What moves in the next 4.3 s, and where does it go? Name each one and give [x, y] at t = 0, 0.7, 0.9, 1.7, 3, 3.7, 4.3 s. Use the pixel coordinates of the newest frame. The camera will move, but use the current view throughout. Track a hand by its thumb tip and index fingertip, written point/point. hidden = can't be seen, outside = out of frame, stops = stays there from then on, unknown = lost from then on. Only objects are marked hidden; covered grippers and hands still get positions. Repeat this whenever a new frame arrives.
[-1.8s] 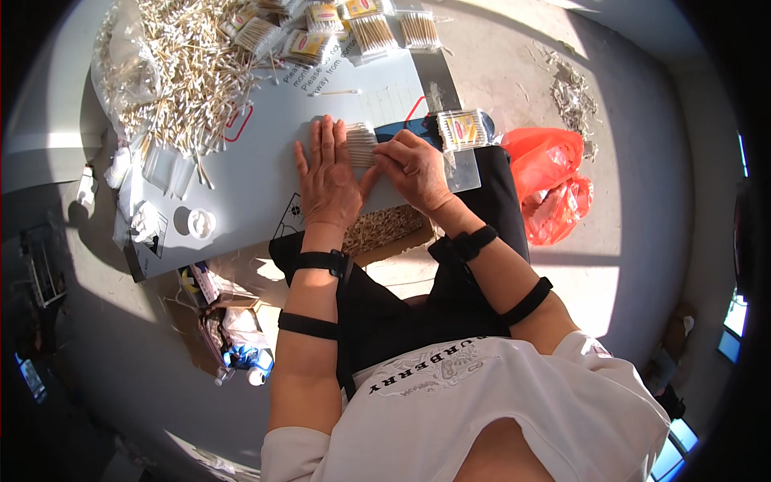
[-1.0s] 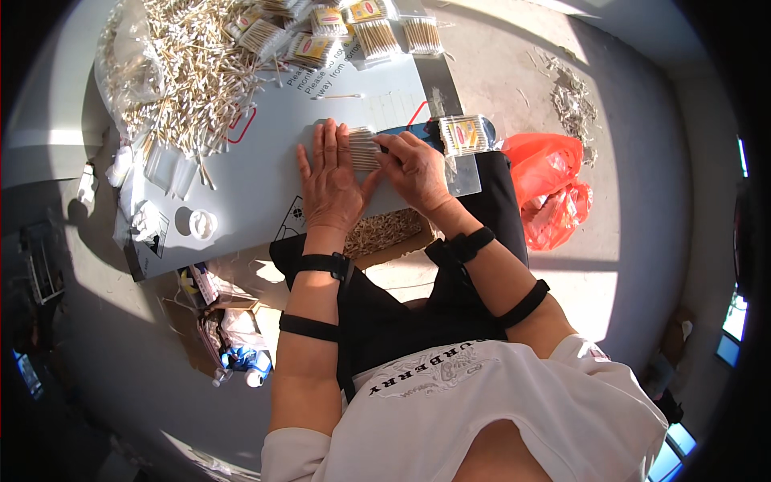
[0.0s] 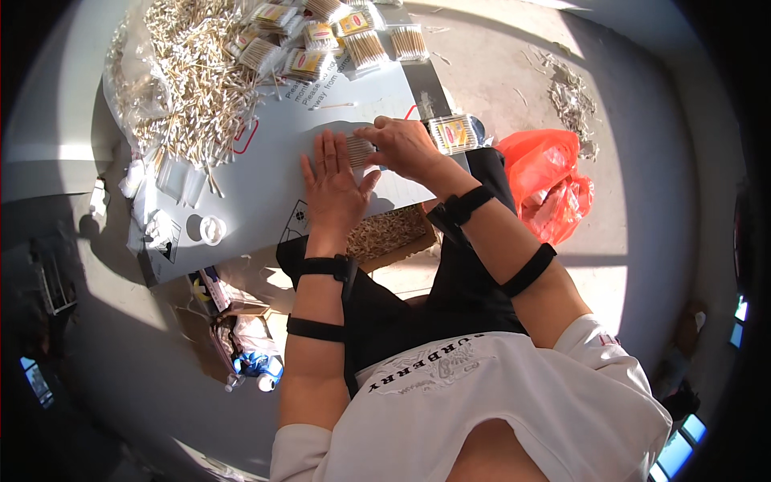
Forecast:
bunch of cotton swabs: [357, 151] [364, 151] hidden hidden [375, 151] [391, 148] [397, 148]
right hand: [368, 163]/[358, 132] [378, 124]/[369, 106] [385, 121]/[379, 102] [367, 166]/[352, 147] [388, 144]/[380, 118] [404, 159]/[387, 134] [407, 156]/[390, 132]

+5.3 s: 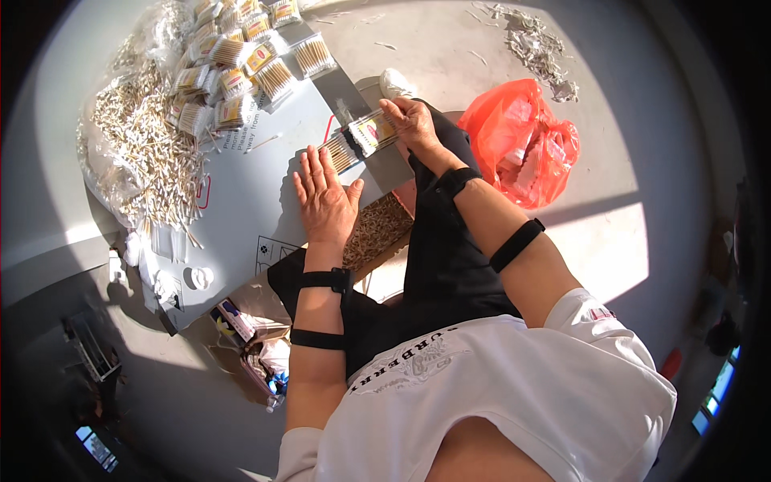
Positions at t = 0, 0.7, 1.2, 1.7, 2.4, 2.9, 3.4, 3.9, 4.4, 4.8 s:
bunch of cotton swabs: [337, 154] [353, 145] [345, 147] [360, 140] hidden hidden hidden hidden hidden hidden
clear swab packet with yellow label: [372, 131] [380, 129] [373, 133] [372, 133] [371, 137] [408, 113] [384, 126] [377, 130] stops
single cotton swab: [263, 143] [263, 143] [263, 143] [263, 143] [263, 143] [263, 143] [263, 143] [250, 180] [256, 200] hidden
left hand: [357, 179]/[322, 147] [362, 163]/[328, 134] [314, 141]/[302, 127] [326, 135]/[313, 123] [320, 136]/[308, 129] [238, 210]/[233, 203] [246, 208]/[241, 202] [249, 212]/[232, 205] [276, 197]/[261, 186] [277, 195]/[248, 181]
right hand: [377, 102]/[384, 111] [387, 96]/[384, 107] [379, 100]/[375, 113] [381, 101]/[376, 115] [388, 100]/[381, 116] [448, 77]/[445, 92] [393, 109]/[397, 106] [269, 165]/[270, 160] [242, 167]/[242, 163] [278, 166]/[279, 160]

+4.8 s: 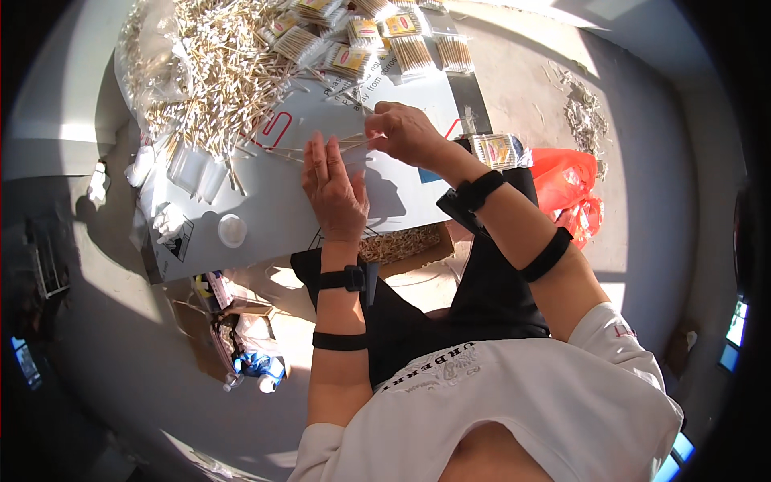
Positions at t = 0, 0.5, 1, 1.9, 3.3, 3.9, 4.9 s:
bunch of cotton swabs: [351, 143] [364, 162] [366, 163] [362, 164] [364, 158] [369, 158] [372, 161]
left hand: [359, 169]/[337, 141] [365, 182]/[341, 150] [345, 165]/[319, 142] [375, 183]/[349, 151] [376, 181]/[337, 149] [381, 179]/[349, 146] [387, 181]/[351, 146]
right hand: [372, 140]/[375, 134] [389, 157]/[382, 136] [391, 139]/[383, 123] [381, 128]/[379, 124] [365, 129]/[366, 125] [377, 135]/[376, 137] [390, 163]/[390, 161]

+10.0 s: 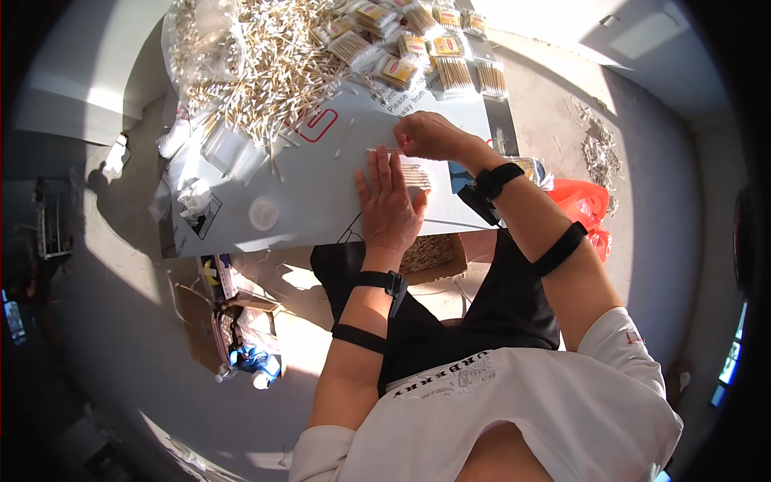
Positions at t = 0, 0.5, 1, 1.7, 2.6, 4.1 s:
bunch of cotton swabs: [410, 176] [409, 174] [408, 172] [411, 174] [401, 167] [397, 166]
left hand: [425, 192]/[393, 153] [420, 201]/[393, 158] [424, 196]/[395, 154] [426, 192]/[394, 154] [385, 154]/[359, 129] [394, 188]/[375, 160]
right hand: [406, 147]/[407, 144] [358, 137]/[357, 132] [375, 103]/[385, 97] [397, 129]/[400, 129] [429, 147]/[425, 131] [409, 163]/[409, 161]

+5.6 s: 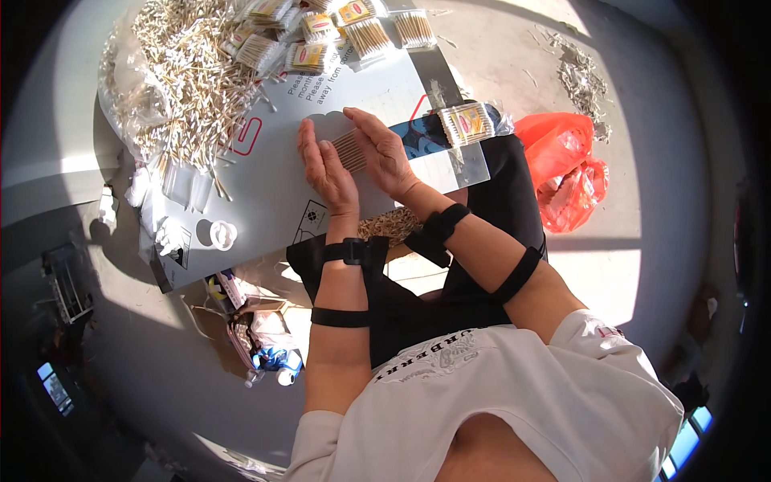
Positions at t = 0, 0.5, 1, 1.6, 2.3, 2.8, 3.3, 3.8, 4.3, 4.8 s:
bunch of cotton swabs: [349, 151] [359, 151] [351, 154] [360, 153] [371, 149] [369, 149] [368, 150] [369, 150] [362, 151] [362, 151]
single cotton swab: hidden hidden hidden hidden hidden hidden hidden [400, 146] [404, 217] hidden
left hand: [324, 140]/[309, 120] [371, 172]/[339, 139] [344, 162]/[300, 141] [339, 147]/[313, 126] [388, 175]/[348, 134] unknown
right hand: [358, 135]/[346, 113] [367, 129]/[355, 110] [369, 124]/[358, 106] [381, 130]/[373, 112] [379, 139]/[378, 135] [375, 139]/[378, 137] [382, 139]/[383, 133] [407, 151]/[406, 145] [414, 202]/[415, 195] [412, 197]/[414, 192]

